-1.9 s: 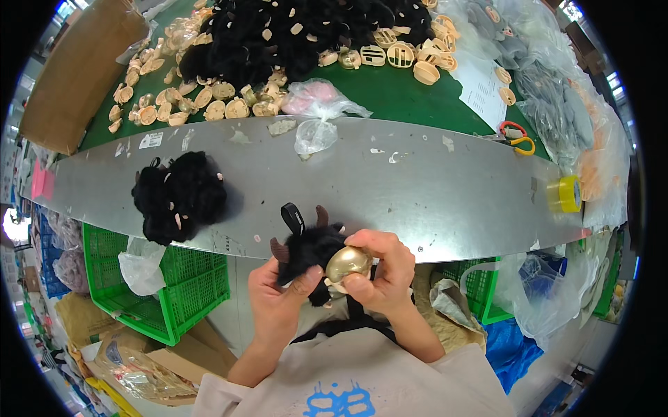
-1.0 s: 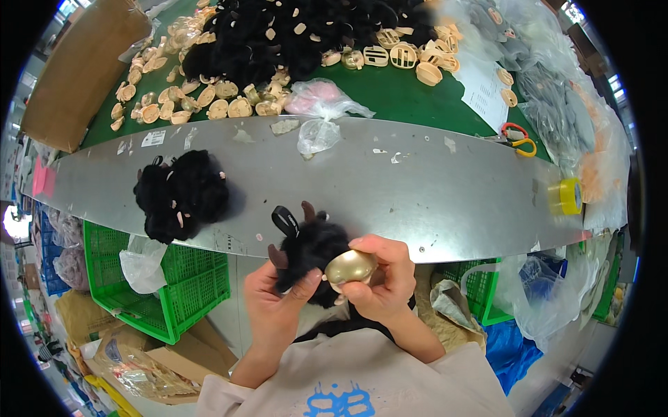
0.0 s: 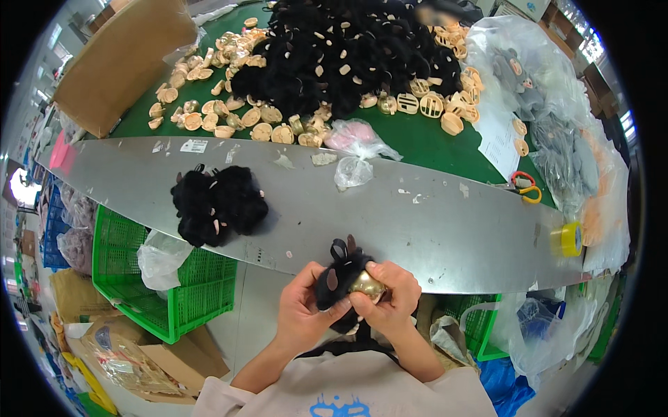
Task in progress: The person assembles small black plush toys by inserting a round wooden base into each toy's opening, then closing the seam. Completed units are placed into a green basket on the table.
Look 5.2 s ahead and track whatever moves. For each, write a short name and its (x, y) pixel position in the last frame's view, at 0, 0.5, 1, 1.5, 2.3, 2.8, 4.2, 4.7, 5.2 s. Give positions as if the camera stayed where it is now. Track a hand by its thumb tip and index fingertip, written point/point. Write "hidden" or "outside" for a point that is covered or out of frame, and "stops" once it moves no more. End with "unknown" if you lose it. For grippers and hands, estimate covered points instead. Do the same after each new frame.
black horned plush toy: (340, 281) (347, 288) (322, 301) (307, 313) (299, 333) (313, 336) (309, 306) (333, 311) (330, 307)
gold domed doll face insert: (365, 286) (376, 298) (343, 318) (325, 330) hidden hidden hidden hidden hidden
left hand: (354, 299)/(334, 287) (356, 312)/(357, 280) (313, 324)/(320, 296) (292, 334)/(301, 309) (280, 368)/(276, 329) (293, 362)/(284, 334) (328, 318)/(288, 296) (341, 323)/(327, 300) (334, 314)/(323, 310)
right hand: (345, 297)/(370, 269) (379, 317)/(374, 246) (350, 325)/(333, 277) (336, 342)/(316, 292) (308, 338)/(321, 302) (308, 342)/(333, 314) (326, 325)/(315, 320) (349, 310)/(343, 304) (346, 307)/(336, 298)

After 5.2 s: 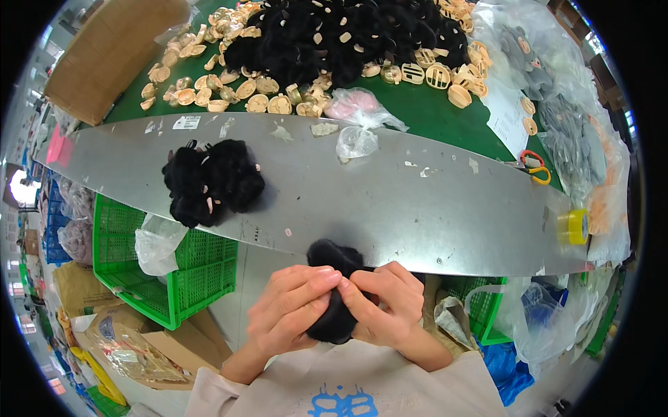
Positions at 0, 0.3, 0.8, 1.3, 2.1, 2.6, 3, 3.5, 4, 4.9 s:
black horned plush toy: (334, 292) (338, 298) (344, 295) (342, 274) (334, 260) (316, 260) (319, 273) (306, 302) (297, 291) (316, 238)
round beige slotted base: (437, 76) (437, 76) (437, 76) (437, 76) (420, 83) (413, 86) (354, 181) (315, 303) (309, 305) (329, 261)
left hand: (338, 299)/(326, 296) (343, 302)/(331, 293) (353, 311)/(345, 293) (344, 296)/(336, 248) (317, 270)/(315, 258) (290, 273)/(293, 257) (294, 280)/(299, 265) (324, 312)/(317, 290) (329, 292)/(286, 267) (312, 261)/(303, 265)
right hand: (350, 291)/(340, 282) (354, 303)/(345, 295) (342, 319)/(360, 246) (337, 298)/(362, 255) (412, 78)/(416, 61) (410, 94)/(421, 83) (374, 206)/(353, 150) (343, 313)/(318, 288) (312, 248)/(318, 271) (319, 257)/(346, 265)

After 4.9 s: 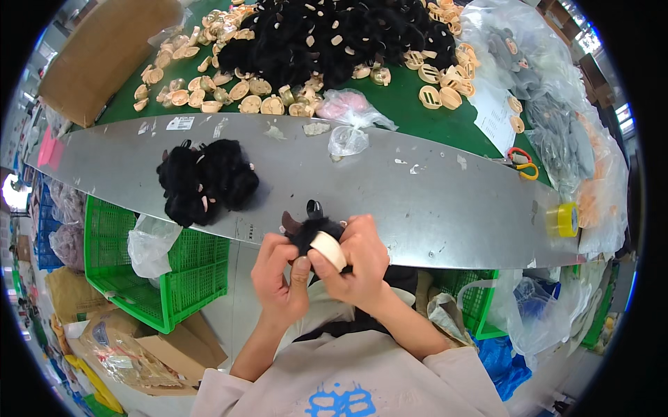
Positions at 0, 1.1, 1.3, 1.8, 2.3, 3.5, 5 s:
black horned plush toy: (311, 234) (329, 240) (330, 246) (184, 164) (189, 168) (193, 164) (193, 164)
left hand: (309, 255)/(299, 259) (323, 264)/(312, 267) (328, 262)/(303, 239) (208, 191)/(188, 151) (224, 201)/(215, 176) (317, 220)/(318, 206) (368, 264)/(365, 241)
right hand: (316, 250)/(342, 257) (341, 235)/(347, 201) (353, 242)/(365, 218) (389, 231)/(390, 223) (393, 231)/(392, 226) (280, 56)/(285, 64) (381, 262)/(386, 256)

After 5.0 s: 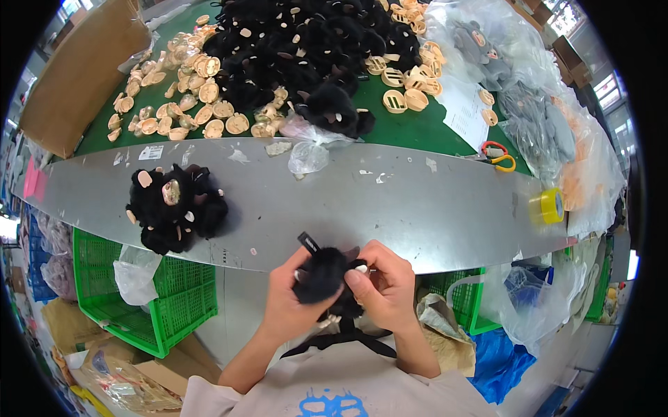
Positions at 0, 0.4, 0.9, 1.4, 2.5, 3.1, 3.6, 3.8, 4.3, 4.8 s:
black horned plush toy: (327, 277) (339, 287) (327, 278) (306, 270) (303, 290) (307, 281) (307, 285) (315, 294) (325, 294) (328, 287)
gold domed doll face insert: hidden hidden hidden (374, 273) (358, 298) (345, 274) (338, 290) (359, 289) (362, 276) (362, 271)
left hand: (339, 280)/(333, 258) (326, 300)/(324, 265) (314, 302)/(321, 261) (309, 271)/(303, 258) (312, 291)/(310, 276) (314, 286)/(308, 279) (305, 287)/(315, 290) (318, 290)/(320, 292) (322, 306)/(333, 272) (322, 306)/(330, 275)
right hand: (351, 277)/(357, 270) (370, 265)/(370, 270) (355, 261)/(355, 267) (387, 249)/(358, 247) (338, 297)/(344, 275) (322, 271)/(342, 247) (310, 301)/(324, 267) (326, 300)/(340, 269) (337, 286)/(347, 259) (350, 277)/(346, 253)

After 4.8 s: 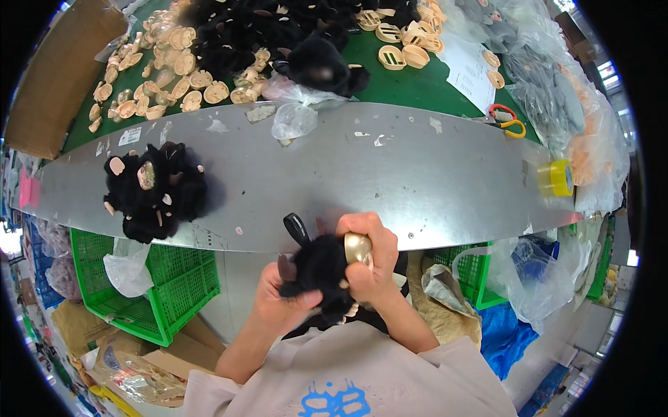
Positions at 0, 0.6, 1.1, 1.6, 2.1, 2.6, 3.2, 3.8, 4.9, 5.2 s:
black horned plush toy: (319, 271) (306, 254) (311, 250) (311, 242) (325, 276) (318, 282) (323, 335) (323, 341) (302, 324) (311, 305)
gold domed doll face insert: (358, 251) (342, 260) (343, 241) (334, 247) (353, 287) (344, 298) hidden hidden hidden hidden
left hand: (314, 292)/(323, 256) (314, 260)/(313, 240) (316, 250)/(309, 241) (326, 254)/(310, 245) (331, 294)/(323, 268) (316, 301)/(320, 277) (309, 351)/(311, 319) (315, 339)/(305, 325) (316, 328)/(267, 325) (312, 314)/(300, 311)
right hand: (344, 260)/(340, 229) (330, 262)/(338, 226) (325, 237)/(342, 211) (344, 245)/(337, 217) (372, 308)/(328, 260) (354, 324)/(322, 272) (332, 341)/(341, 331) (325, 353)/(342, 345) (324, 311)/(319, 314) (323, 311)/(322, 304)

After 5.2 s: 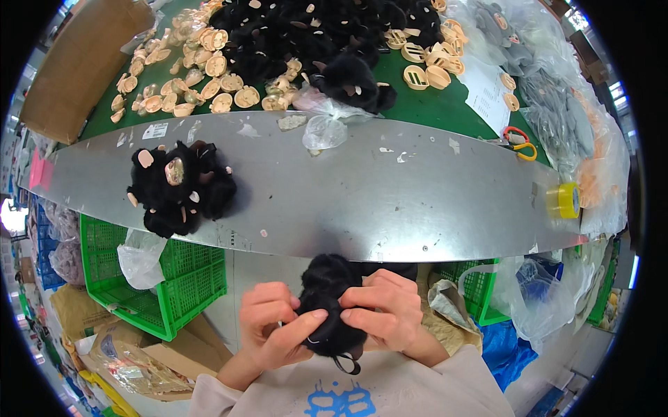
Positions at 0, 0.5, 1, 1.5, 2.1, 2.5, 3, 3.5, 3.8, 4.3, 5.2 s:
black horned plush toy: (332, 308) (332, 312) (338, 283) (342, 273) (346, 300) (335, 301) (330, 303) (332, 275) (296, 277) (316, 274) (300, 296)
round beige slotted base: (415, 78) (415, 78) (415, 78) (415, 78) (415, 78) (415, 78) (415, 78) (415, 78) (409, 76) (360, 287) (322, 290)
left hand: (331, 316)/(324, 312) (318, 311)/(325, 320) (327, 305)/(325, 249) (342, 292)/(327, 244) (346, 308)/(349, 271) (342, 311)/(337, 275) (332, 309)/(326, 281) (327, 294)/(311, 263) (291, 289)/(279, 273) (321, 284)/(307, 268) (306, 295)/(308, 280)
right hand: (342, 314)/(344, 306) (344, 322)/(340, 296) (347, 303)/(356, 288) (358, 285)/(364, 241) (363, 290)/(367, 270) (360, 290)/(354, 270) (349, 295)/(347, 272) (427, 108)/(434, 87) (410, 88)/(414, 81) (353, 258)/(357, 268) (333, 311)/(309, 272)

